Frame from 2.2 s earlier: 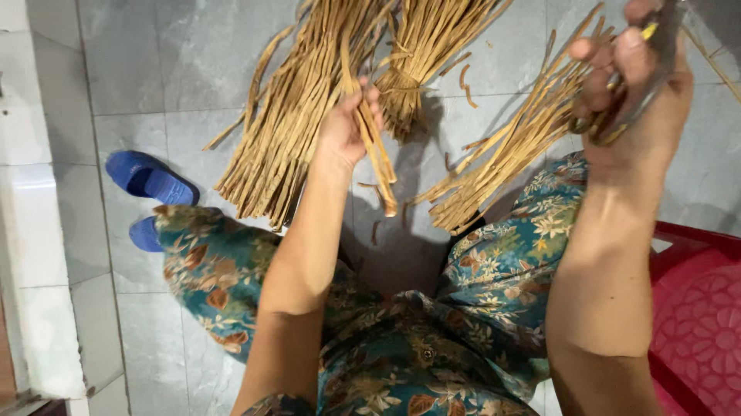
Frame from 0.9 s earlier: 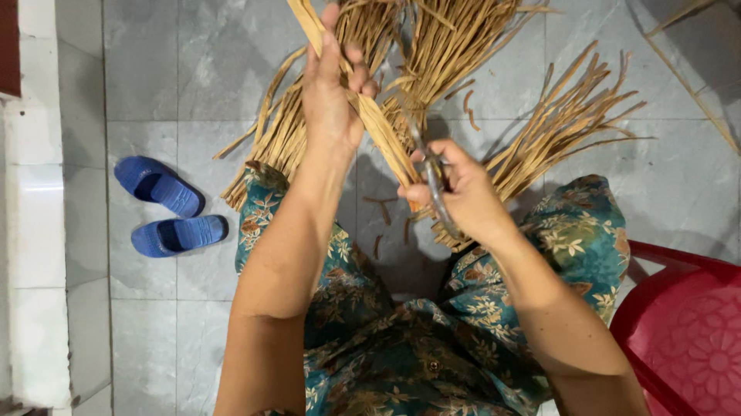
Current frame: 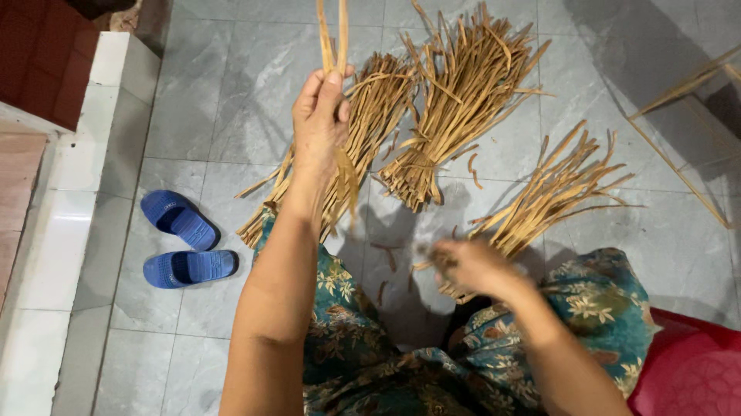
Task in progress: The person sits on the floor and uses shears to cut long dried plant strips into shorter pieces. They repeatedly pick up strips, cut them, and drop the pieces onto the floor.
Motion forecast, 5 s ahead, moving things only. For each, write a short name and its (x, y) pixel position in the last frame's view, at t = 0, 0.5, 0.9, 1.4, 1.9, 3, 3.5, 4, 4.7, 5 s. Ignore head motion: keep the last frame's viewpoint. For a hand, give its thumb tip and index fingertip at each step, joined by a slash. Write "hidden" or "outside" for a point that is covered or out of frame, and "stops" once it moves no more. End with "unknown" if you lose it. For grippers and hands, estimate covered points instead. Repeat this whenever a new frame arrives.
metal shears: (440, 258) (498, 198) (500, 203) (540, 191) (539, 180) (471, 223) (648, 197) outside (658, 202) (640, 190)
small bunch of dried plant strips: (338, 116) (399, 149) (414, 167) (412, 166) (408, 176) (471, 161) (605, 190) (523, 221) hidden hidden
left hand: (333, 74)/(350, 73) (409, 155)/(416, 159) (418, 176)/(423, 183) (412, 178)/(415, 187) (415, 186)/(415, 196) (446, 168)/(440, 133) (492, 252)/(492, 233) (506, 263)/(503, 244) (342, 222)/(333, 210) (336, 249)/(312, 226)
right hand: (438, 270)/(432, 255) (477, 228)/(486, 186) (480, 228)/(485, 197) (509, 206)/(524, 172) (507, 207)/(521, 180) (443, 210)/(449, 197) (610, 177)/(633, 164) outside (671, 191)/(668, 185) (636, 176)/(643, 169)

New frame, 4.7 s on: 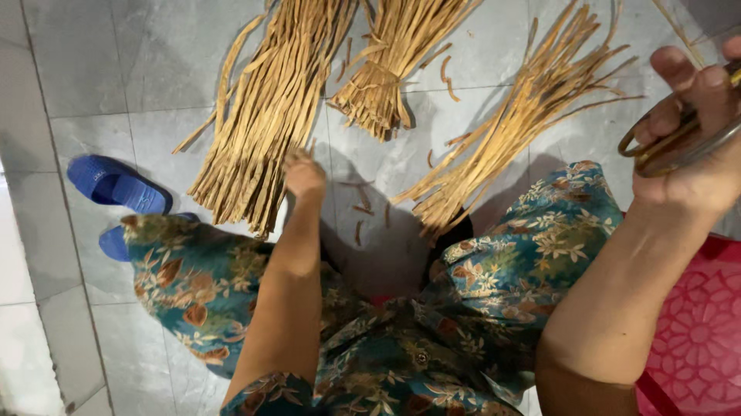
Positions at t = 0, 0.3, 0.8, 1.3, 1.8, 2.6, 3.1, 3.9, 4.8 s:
metal shears: (695, 116) (674, 104) (661, 102) (669, 94) (665, 91) (450, 134) (458, 130) (375, 193) (472, 168)
small bunch of dried plant strips: hidden hidden hidden (316, 122) (345, 124) (342, 95) (318, 89) (278, 85) (255, 62)
left hand: (309, 161)/(295, 148) (307, 193)/(274, 171) (293, 175)/(281, 171) (283, 182)/(277, 179) (347, 125)/(356, 117) (323, 72)/(323, 16) (275, 57)/(282, 16) (253, 35)/(267, 8) (249, 61)/(298, 60)
right hand: (718, 99)/(714, 88) (673, 85)/(684, 71) (648, 82)/(664, 68) (643, 78)/(663, 66) (629, 75)/(647, 63) (421, 176)/(432, 138) (422, 172)/(439, 139) (374, 219)/(383, 186) (441, 189)/(457, 130)

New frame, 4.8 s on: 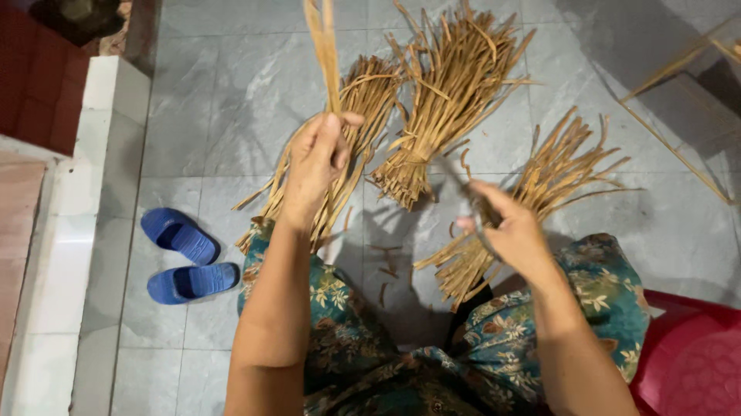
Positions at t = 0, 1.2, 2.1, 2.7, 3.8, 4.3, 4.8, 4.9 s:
metal shears: (477, 206) (529, 179) (519, 197) (513, 195) (423, 227) (503, 200) (654, 208) (677, 209)
small bunch of dried plant strips: (333, 121) (409, 198) (407, 199) (401, 208) (392, 142) (492, 177) (593, 193) (606, 191)
left hand: (332, 119)/(359, 123) (399, 206)/(409, 216) (402, 209)/(406, 206) (401, 217)/(401, 218) (387, 142)/(417, 147) (448, 185)/(437, 138) (495, 259)/(501, 237) (497, 252)/(501, 235)
right hand: (453, 222)/(465, 178) (506, 206)/(511, 170) (495, 218)/(502, 186) (492, 220)/(496, 194) (405, 238)/(413, 210) (474, 191)/(485, 174) (633, 173)/(650, 162) (669, 178)/(687, 163)

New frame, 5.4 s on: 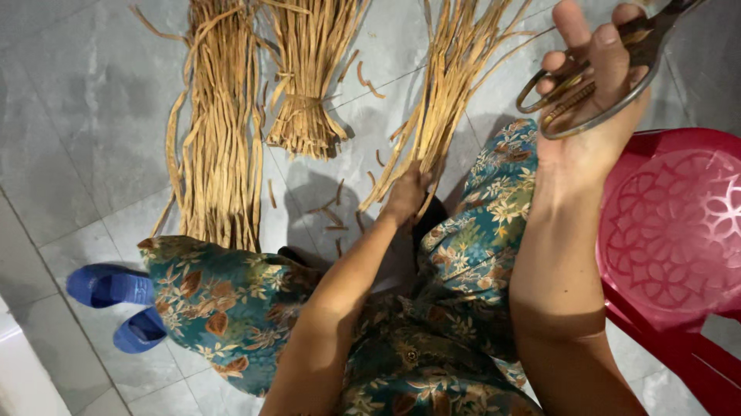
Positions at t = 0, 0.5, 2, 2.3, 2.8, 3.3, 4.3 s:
metal shears: (614, 58) (555, 74) (497, 42) (459, 58) (315, 163) (305, 186) (343, 255)
small bunch of dried plant strips: hidden hidden (238, 149) (231, 133) (202, 155) (202, 149) (132, 159)
left hand: (428, 172)/(422, 160) (348, 178)/(339, 172) (264, 194)/(260, 197) (228, 133)/(237, 124) (179, 146)/(180, 107) (166, 139)/(164, 101) (50, 144)/(76, 117)
right hand: (612, 37)/(621, 23) (579, 42)/(571, 31) (484, 43)/(486, 39) (437, 56)/(441, 40) (302, 203)/(305, 171) (301, 224)/(300, 192) (353, 266)/(336, 259)

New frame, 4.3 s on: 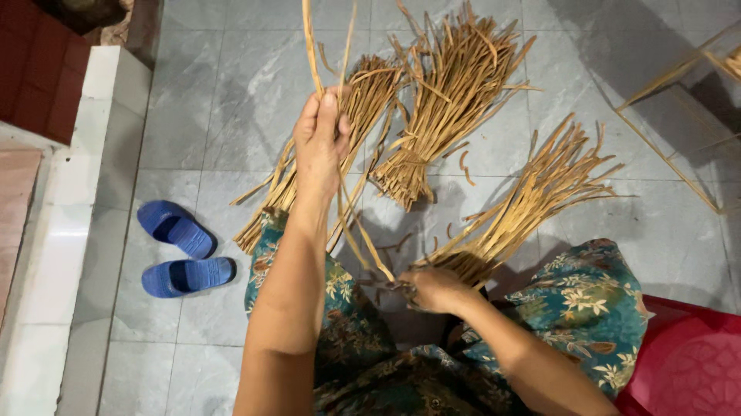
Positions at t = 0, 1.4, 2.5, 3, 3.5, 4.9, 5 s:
metal shears: (405, 285) (542, 188) (454, 204) (439, 222) (622, 202) (633, 227) (628, 225)
small bunch of dried plant strips: (332, 133) (388, 179) (385, 157) (403, 162) (577, 200) hidden hidden
left hand: (329, 98)/(346, 92) (380, 190)/(386, 194) (389, 170)/(397, 176) (406, 160)/(404, 139) (491, 267)/(491, 250) (343, 235)/(330, 226) (336, 237)/(318, 229)
right hand: (411, 298)/(396, 286) (518, 203)/(521, 184) (418, 232)/(433, 201) (412, 228)/(421, 213) (580, 193)/(601, 185) (662, 214)/(647, 215) (660, 214)/(643, 216)

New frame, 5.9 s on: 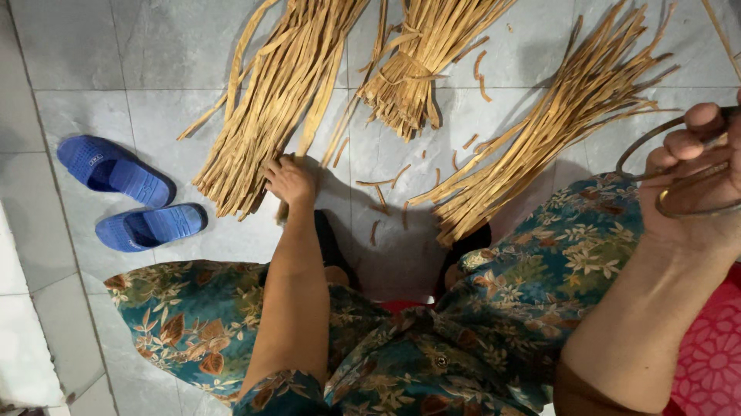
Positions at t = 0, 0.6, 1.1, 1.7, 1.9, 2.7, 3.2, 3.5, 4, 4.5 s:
metal shears: (689, 159) (699, 136) outside (560, 182) (479, 169) (452, 205) (456, 186) (451, 182) (403, 236) (388, 247)
small bunch of dried plant strips: (317, 110) (323, 88) (342, 105) (352, 110) (368, 120) (351, 127) (352, 113) (352, 114) (285, 84) (260, 93)
left hand: (295, 163)/(285, 160) (315, 153)/(299, 144) (346, 123)/(352, 126) (371, 113)/(372, 79) (390, 118)/(391, 86) (331, 85)/(341, 75) (339, 87)/(356, 72) (348, 98)/(358, 64) (237, 0)/outside outside
right hand: outside/(717, 148) (724, 124)/(720, 118) outside/(737, 115) (502, 194)/(519, 163) (434, 204)/(460, 171) (415, 243)/(433, 204) (412, 219)/(427, 192) (408, 215)/(422, 187) (396, 252)/(396, 234) (413, 262)/(396, 245)

